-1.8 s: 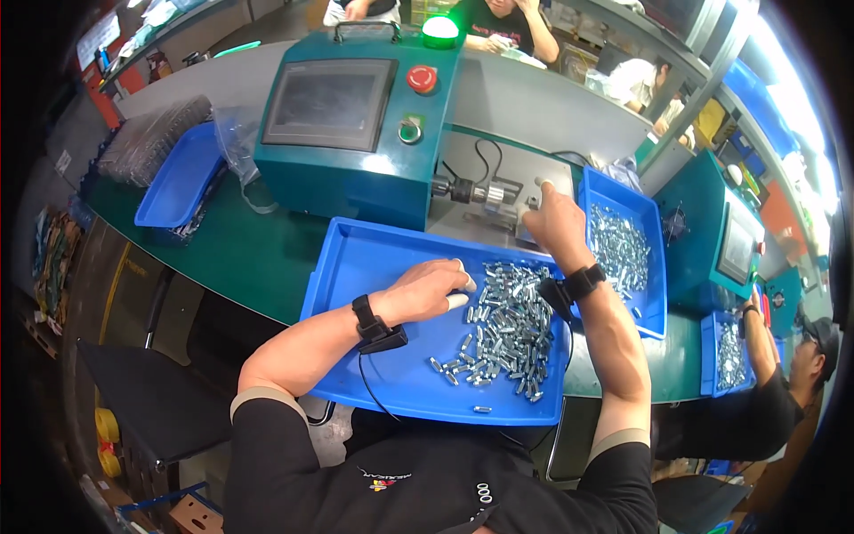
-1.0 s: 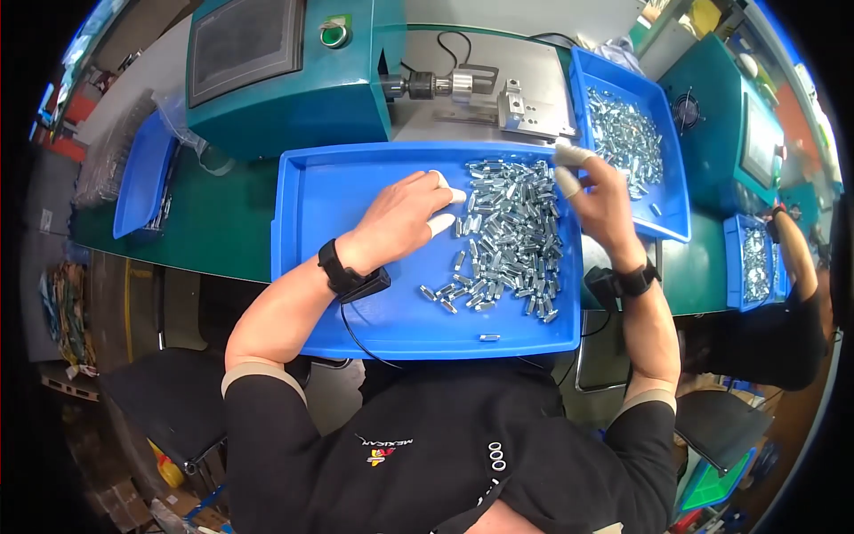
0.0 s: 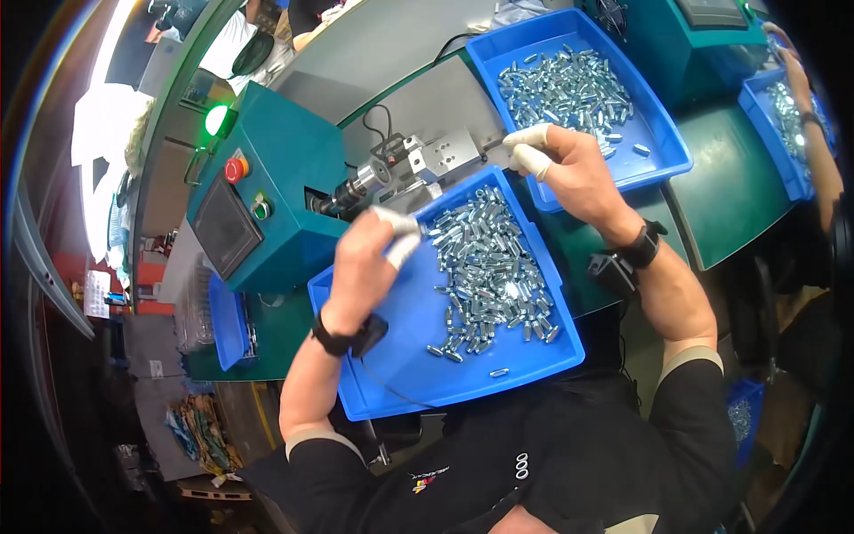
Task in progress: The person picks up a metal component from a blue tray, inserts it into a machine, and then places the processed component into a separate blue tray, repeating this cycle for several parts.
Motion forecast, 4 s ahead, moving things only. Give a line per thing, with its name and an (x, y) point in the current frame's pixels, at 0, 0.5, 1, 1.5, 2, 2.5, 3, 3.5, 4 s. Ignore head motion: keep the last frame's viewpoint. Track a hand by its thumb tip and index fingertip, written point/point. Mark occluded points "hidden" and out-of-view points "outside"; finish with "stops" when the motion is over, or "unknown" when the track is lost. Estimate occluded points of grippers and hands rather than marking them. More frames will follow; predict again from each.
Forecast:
sliding metal fixture block: (446, 156) (446, 156) (446, 156) (432, 159) (415, 172) (413, 170) (419, 160) (432, 154) (444, 151)
small silver metal component: (423, 231) (417, 148) (412, 151) hidden hidden hidden hidden hidden hidden
left hand: (414, 239)/(411, 229) (407, 153)/(405, 145) (402, 157)/(405, 145) (409, 264)/(410, 246) (416, 278)/(419, 260) (412, 280)/(414, 261) (419, 278)/(421, 259) (425, 278)/(427, 261) (432, 284)/(435, 266)
right hand: (516, 153)/(504, 142) (505, 171)/(496, 160) (504, 174)/(497, 165) (465, 180)/(454, 139) (423, 185)/(421, 144) (427, 186)/(426, 149) (417, 148)/(422, 127) (426, 142)/(425, 105) (514, 93)/(522, 50)

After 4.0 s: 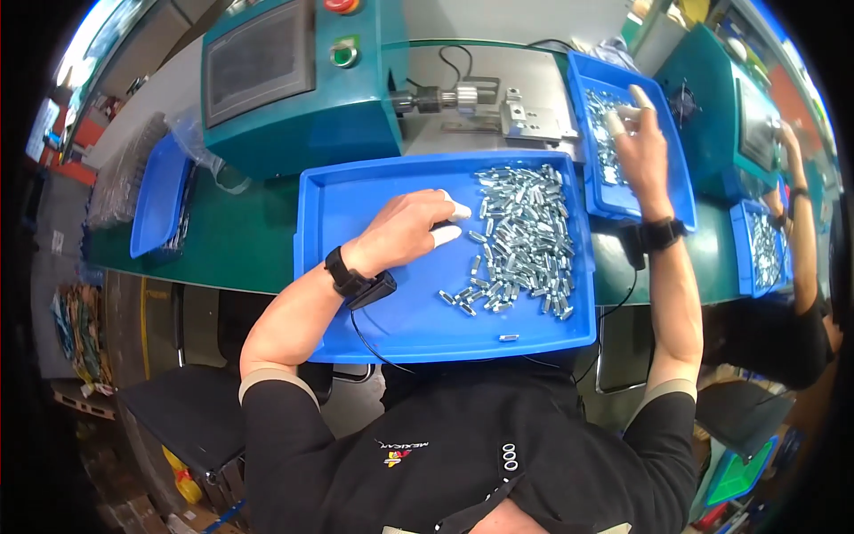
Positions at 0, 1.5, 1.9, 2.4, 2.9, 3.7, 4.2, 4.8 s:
sliding metal fixture block: (527, 119) (527, 119) (527, 119) (527, 119) (514, 117) (487, 117) (484, 117) (494, 108)
small silver metal component: hidden (508, 95) (503, 97) (492, 101) hidden hidden hidden hidden
left hand: (455, 234)/(465, 218) (505, 97)/(506, 86) (497, 97)/(500, 87) (482, 101)/(489, 93) (478, 143)/(492, 134) (441, 220)/(447, 205) (443, 223)/(451, 207) (446, 220)/(454, 204)
right hand: (605, 115)/(626, 90) (568, 169)/(569, 149) (565, 169)/(568, 152) (566, 168)/(567, 154) (524, 144)/(531, 107) (513, 121)/(501, 100) (500, 103)/(496, 94) (495, 98)/(511, 81)

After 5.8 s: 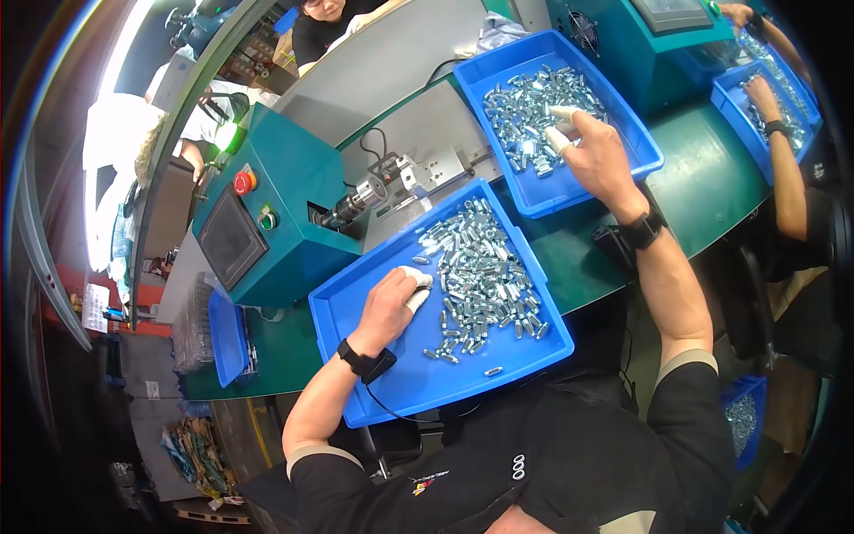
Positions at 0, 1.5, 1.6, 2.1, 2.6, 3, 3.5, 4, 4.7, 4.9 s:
sliding metal fixture block: (435, 171) (423, 171) (423, 173) (406, 182) (407, 180) (409, 183) (418, 177) (423, 162) (432, 167) (435, 169)
left hand: (426, 296)/(427, 284) (426, 272)/(429, 255) (424, 274)/(425, 259) (418, 277)/(416, 264) (419, 274)/(417, 263) (417, 276)/(414, 267) (422, 275)/(420, 265) (420, 271)/(416, 262) (417, 274)/(420, 260) (415, 277)/(420, 263)
right hand: (551, 134)/(553, 110) (437, 194)/(429, 154) (425, 198)/(419, 159) (405, 205)/(400, 170) (407, 201)/(403, 172) (412, 201)/(408, 176) (401, 175)/(405, 149) (407, 163)/(414, 133) (399, 165)/(402, 150) (419, 147)/(427, 131)

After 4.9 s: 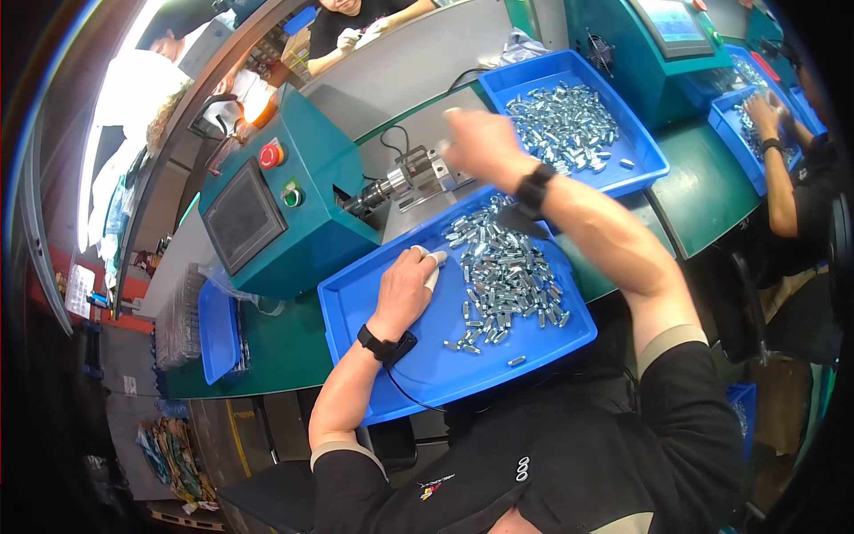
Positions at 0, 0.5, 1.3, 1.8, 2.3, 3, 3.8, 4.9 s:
sliding metal fixture block: (448, 168) (448, 168) (448, 168) (448, 168) (448, 168) (449, 169) (433, 177) (457, 167)
small silver metal component: (440, 263) (454, 242) (434, 154) (428, 158) hidden hidden hidden hidden
left hand: (431, 271)/(438, 257) (444, 254)/(451, 237) (432, 160)/(430, 151) (424, 165)/(423, 156) (416, 165)/(427, 157) (427, 217)/(437, 205) (435, 275)/(435, 261) (441, 274)/(440, 259)
right hand: (447, 143)/(456, 129) (551, 145)/(557, 122) (558, 146)/(557, 129) (557, 145)/(557, 134) (549, 149)/(547, 134) (469, 178)/(463, 148) (442, 181)/(430, 164) (435, 158)/(437, 124)

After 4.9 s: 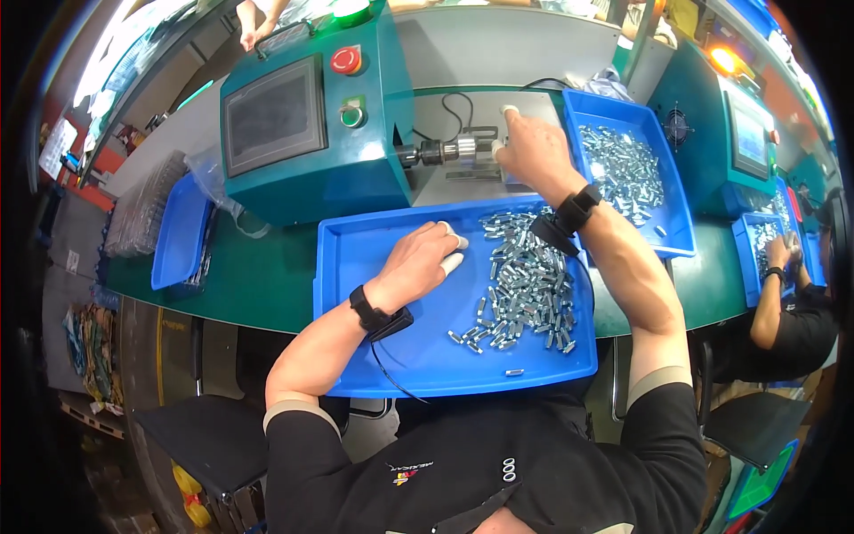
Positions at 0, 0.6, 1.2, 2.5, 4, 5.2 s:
sliding metal fixture block: (510, 163) (517, 164) (517, 164) (517, 164) (481, 159) (496, 159)
small silver metal component: hidden hidden (481, 244) (493, 145) hidden hidden
left hand: (456, 260)/(460, 245) (478, 245)/(485, 231) (471, 253)/(480, 245) (488, 145)/(489, 136) (445, 260)/(452, 248) (481, 266)/(485, 255)
right hand: (494, 145)/(508, 115) (519, 138)/(533, 115) (604, 191)/(614, 174) (610, 194)/(613, 182) (492, 180)/(489, 150) (498, 144)/(516, 119)

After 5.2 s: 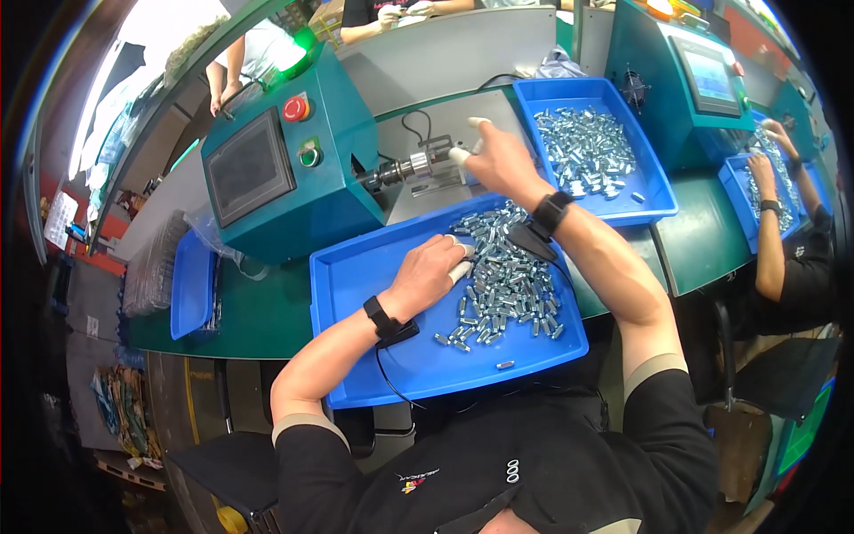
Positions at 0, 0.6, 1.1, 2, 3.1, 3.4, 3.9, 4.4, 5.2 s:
sliding metal fixture block: (464, 163) (480, 165) (480, 165) (480, 165) (450, 166) (449, 167) (452, 166) (459, 156) (490, 165)
small silver metal component: (471, 259) (463, 258) (459, 146) hidden hidden hidden hidden hidden hidden
left hand: (466, 267)/(468, 256) (459, 261)/(463, 252) (447, 152)/(456, 144) (446, 156)/(461, 150) (428, 270)/(432, 257) (427, 270)/(429, 257) (424, 266)/(427, 254) (434, 288)/(437, 275) (453, 199)/(457, 184)
right hand: (459, 149)/(474, 121) (506, 145)/(518, 122) (575, 174)/(587, 152) (569, 174)/(577, 154) (456, 184)/(454, 155) (458, 183)/(454, 154) (461, 170)/(460, 149) (454, 144)/(466, 120) (582, 177)/(594, 148)

